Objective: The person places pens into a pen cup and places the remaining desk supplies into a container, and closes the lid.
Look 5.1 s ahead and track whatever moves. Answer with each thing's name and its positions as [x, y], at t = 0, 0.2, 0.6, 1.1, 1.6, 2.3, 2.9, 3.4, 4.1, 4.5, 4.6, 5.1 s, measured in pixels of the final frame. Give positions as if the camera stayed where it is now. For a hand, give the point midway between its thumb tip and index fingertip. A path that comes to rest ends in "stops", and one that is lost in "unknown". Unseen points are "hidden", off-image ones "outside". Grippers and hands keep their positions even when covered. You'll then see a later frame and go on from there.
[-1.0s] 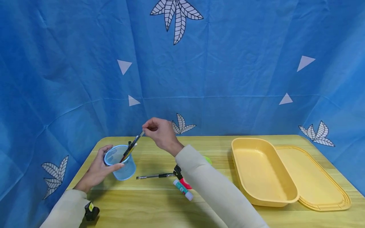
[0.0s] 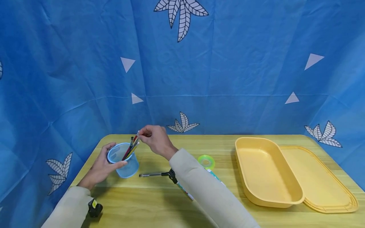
black gel pen with clear barrel: [159, 174] [159, 174] [159, 174] [159, 174] [159, 174] [159, 174] [159, 174] [160, 175] [159, 175] [160, 168] [160, 167] [159, 158]
right hand: [141, 137] [140, 138] [143, 137] [155, 143] [164, 147] [172, 157] [175, 164] [175, 172] [176, 170] [174, 161] [174, 160] [173, 150]

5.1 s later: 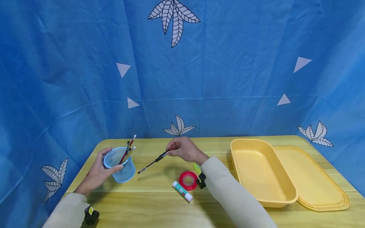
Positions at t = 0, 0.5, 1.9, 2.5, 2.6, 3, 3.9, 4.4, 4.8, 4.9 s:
black gel pen with clear barrel: [155, 161] [151, 154] [137, 140] [133, 146] [132, 147] [128, 152] [125, 156] stops
left hand: [119, 155] [118, 155] [119, 155] [119, 155] [119, 155] [119, 155] [119, 155] [120, 154] [120, 148] [121, 145]
right hand: [168, 152] [165, 145] [152, 130] [145, 133] [143, 134] [140, 138] [135, 145] [147, 139] [167, 136] [171, 135]

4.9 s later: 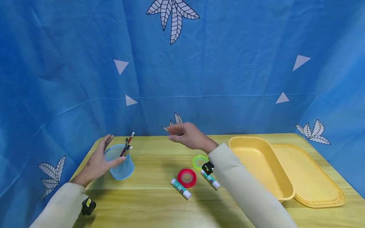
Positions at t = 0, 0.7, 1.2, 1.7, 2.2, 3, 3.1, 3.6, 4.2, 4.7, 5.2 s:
white and teal glue stick: [181, 189] [181, 189] [181, 189] [181, 189] [181, 189] [181, 189] [181, 189] [181, 190] [184, 189] [189, 178] [198, 171]
left hand: [119, 143] [140, 136] [155, 142] [168, 150] [175, 160] [179, 182] [179, 183] [179, 184] [180, 184] [184, 175] [192, 169]
right hand: [170, 134] [204, 137] [231, 146] [258, 156] [274, 166] [284, 181] stops

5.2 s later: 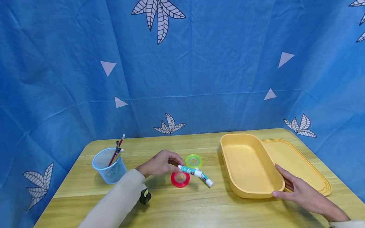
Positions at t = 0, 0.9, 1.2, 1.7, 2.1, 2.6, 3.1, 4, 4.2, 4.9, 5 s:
white and teal glue stick: [190, 170] [206, 165] [213, 164] [226, 164] [232, 167] [236, 167] [230, 167] stops
left hand: [184, 168] [200, 162] [207, 162] [219, 162] [224, 165] [230, 162] [225, 159] [211, 170] [210, 174] [203, 175] [202, 175]

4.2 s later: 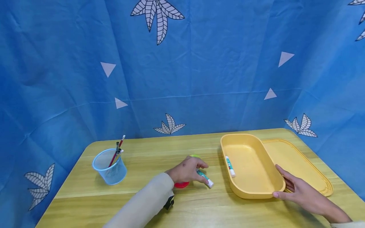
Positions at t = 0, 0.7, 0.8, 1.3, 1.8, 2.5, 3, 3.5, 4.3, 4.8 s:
white and teal glue stick: [204, 177] [203, 178] [203, 179] [204, 179] [209, 169] [220, 164] [225, 164] [231, 163] [234, 161] [237, 154]
left hand: [210, 174] [204, 176] [202, 175] [201, 176] [205, 167] [215, 162] [221, 162] [226, 162] [229, 155] [227, 153]

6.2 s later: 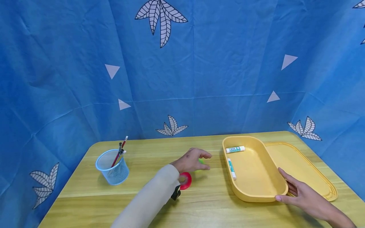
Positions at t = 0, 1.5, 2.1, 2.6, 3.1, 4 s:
green tape roll: [200, 163] [200, 163] [197, 165] [200, 161] [207, 160] [218, 161]
left hand: [212, 162] [200, 162] [200, 161] [203, 157] [210, 155] [221, 156]

